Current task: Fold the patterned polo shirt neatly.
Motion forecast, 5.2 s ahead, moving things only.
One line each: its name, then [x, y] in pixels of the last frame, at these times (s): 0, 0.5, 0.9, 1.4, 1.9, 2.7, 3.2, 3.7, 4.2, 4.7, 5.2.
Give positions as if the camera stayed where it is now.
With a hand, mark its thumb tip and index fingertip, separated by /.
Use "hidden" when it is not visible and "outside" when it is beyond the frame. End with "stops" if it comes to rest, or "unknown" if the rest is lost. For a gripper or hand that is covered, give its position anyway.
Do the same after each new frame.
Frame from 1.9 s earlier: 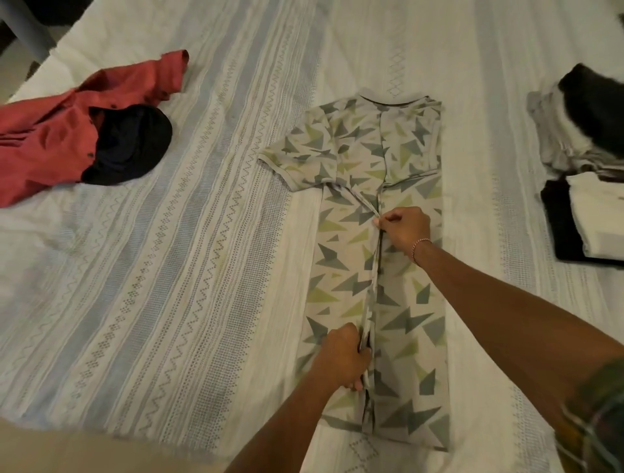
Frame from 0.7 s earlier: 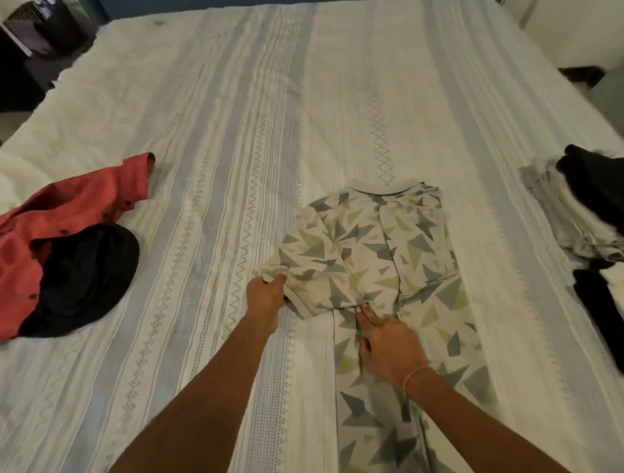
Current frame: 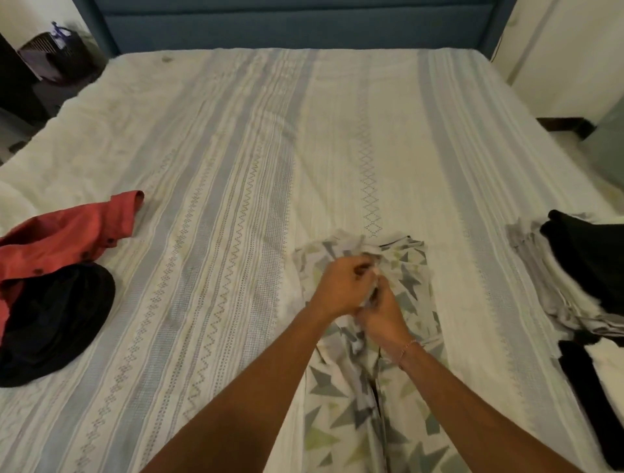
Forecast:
grey-green patterned polo shirt: [371, 366] [373, 351] [376, 346] [374, 348] [374, 350] [391, 349] [398, 358] [357, 372] [385, 428] outside outside
left hand: [370, 268]/[375, 272] [326, 284]/[318, 259] [346, 270]/[334, 249] [325, 271]/[311, 252] [354, 284]/[339, 258] [334, 267]/[340, 271] [332, 291]/[335, 262] [343, 332]/[322, 299] [327, 448]/[305, 447] outside outside
right hand: [337, 302]/[353, 275] [379, 277]/[383, 276] [417, 283]/[408, 272] [404, 288]/[402, 290] [395, 300]/[408, 293] [324, 333]/[336, 301] [339, 346]/[344, 318] [360, 383]/[367, 357] outside/[425, 445] outside outside

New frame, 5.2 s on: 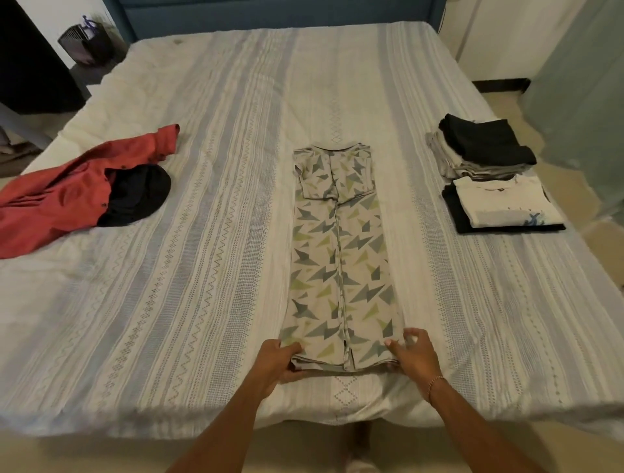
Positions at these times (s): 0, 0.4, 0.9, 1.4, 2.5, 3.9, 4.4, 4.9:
grey-green patterned polo shirt: [339, 252] [338, 226] [338, 215] [337, 214] [341, 199] [337, 212] [337, 216] [342, 224]
left hand: [303, 351]/[303, 352] [302, 272]/[305, 281] [291, 245]/[286, 244] [300, 273]/[297, 284] [299, 215]/[295, 222] [326, 274]/[320, 239] [288, 272]/[300, 245] [292, 237]/[290, 241]
right hand: [384, 340]/[396, 332] [387, 275]/[385, 278] [385, 248]/[388, 247] [380, 273]/[387, 281] [386, 222]/[388, 222] [359, 268]/[361, 240] [393, 274]/[385, 249] [407, 241]/[405, 244]

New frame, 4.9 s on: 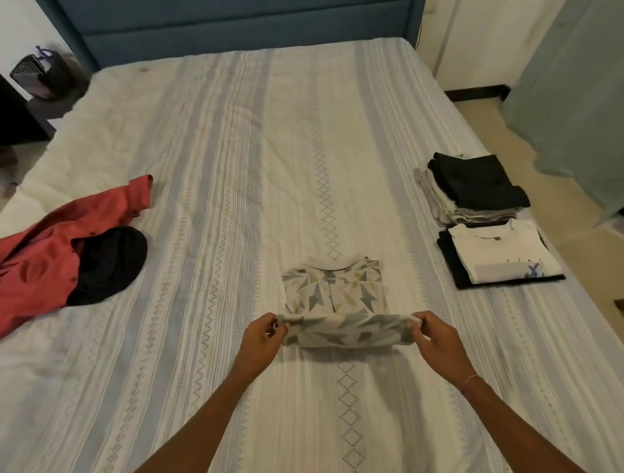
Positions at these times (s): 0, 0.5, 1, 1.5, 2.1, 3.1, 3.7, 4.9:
grey-green patterned polo shirt: [338, 307] [336, 281] [332, 281] [332, 284] [332, 287] [335, 305] [342, 310] [338, 307]
left hand: [285, 325]/[284, 332] [282, 261]/[284, 270] [330, 282]/[321, 260] [323, 281]/[310, 261] [255, 299]/[248, 293] [297, 294]/[302, 299] [293, 292]/[290, 295] [311, 282]/[310, 298]
right hand: [410, 324]/[408, 328] [386, 241]/[387, 263] [339, 275]/[345, 257] [339, 279]/[348, 258] [287, 298]/[309, 288] [380, 297]/[377, 300] [380, 289]/[388, 286] [351, 288]/[357, 300]

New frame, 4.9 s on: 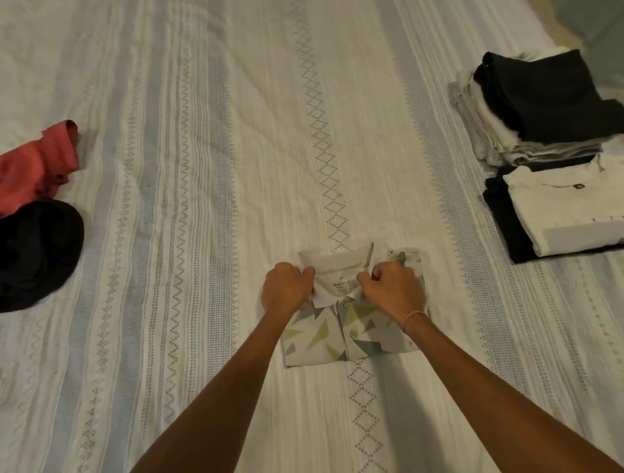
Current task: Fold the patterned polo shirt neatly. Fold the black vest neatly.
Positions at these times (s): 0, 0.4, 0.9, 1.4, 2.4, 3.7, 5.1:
grey-green patterned polo shirt: [349, 310] [353, 309] [352, 306] [373, 299] [566, 212] [586, 190] [586, 190]
left hand: [308, 267]/[308, 290] [298, 274]/[289, 278] [296, 289]/[295, 305] [312, 266]/[325, 281] [537, 214]/[512, 210] outside/[74, 433] outside
right hand: [365, 273]/[374, 291] [400, 270]/[413, 267] [394, 289]/[398, 287] [440, 268]/[440, 280] outside [253, 460]/[209, 347] outside

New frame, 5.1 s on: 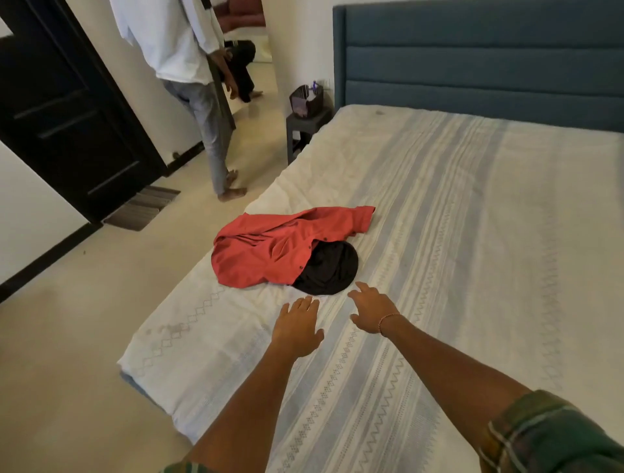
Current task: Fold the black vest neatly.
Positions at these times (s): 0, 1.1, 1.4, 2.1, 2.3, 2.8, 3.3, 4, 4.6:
black vest with white logo: [329, 267] [327, 269] [322, 277] [474, 342] [529, 389] outside outside outside outside
left hand: [322, 325]/[315, 296] [320, 306]/[312, 284] [320, 290]/[321, 282] [506, 283]/[498, 278] [580, 309]/[543, 307] outside outside outside outside
right hand: [351, 313]/[351, 289] [326, 294]/[329, 288] [330, 282]/[330, 288] [515, 330]/[512, 328] [605, 348]/[603, 353] outside outside outside outside

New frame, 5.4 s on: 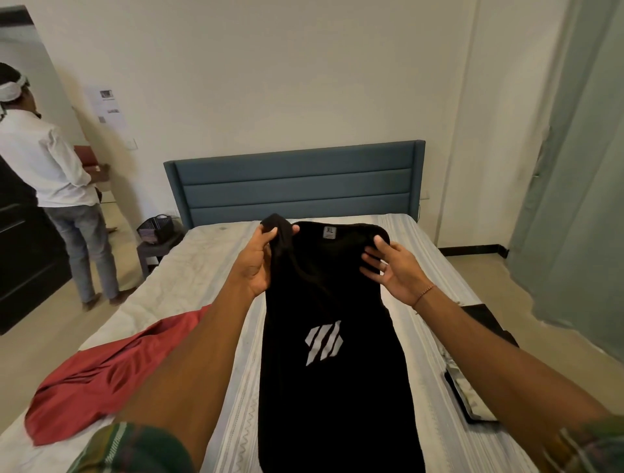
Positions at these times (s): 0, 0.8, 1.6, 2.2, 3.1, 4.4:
black vest with white logo: [333, 351] [278, 372] [294, 372] [299, 372] [307, 358] [328, 385]
left hand: [277, 231]/[286, 224] [271, 228]/[280, 220] [234, 247]/[239, 243] [237, 244]/[243, 245] [228, 233]/[222, 246] [336, 254]/[336, 256]
right hand: [375, 240]/[370, 241] [301, 310]/[303, 319] [350, 281]/[343, 278] [354, 268]/[351, 282] [366, 234]/[368, 235] [334, 225]/[328, 229]

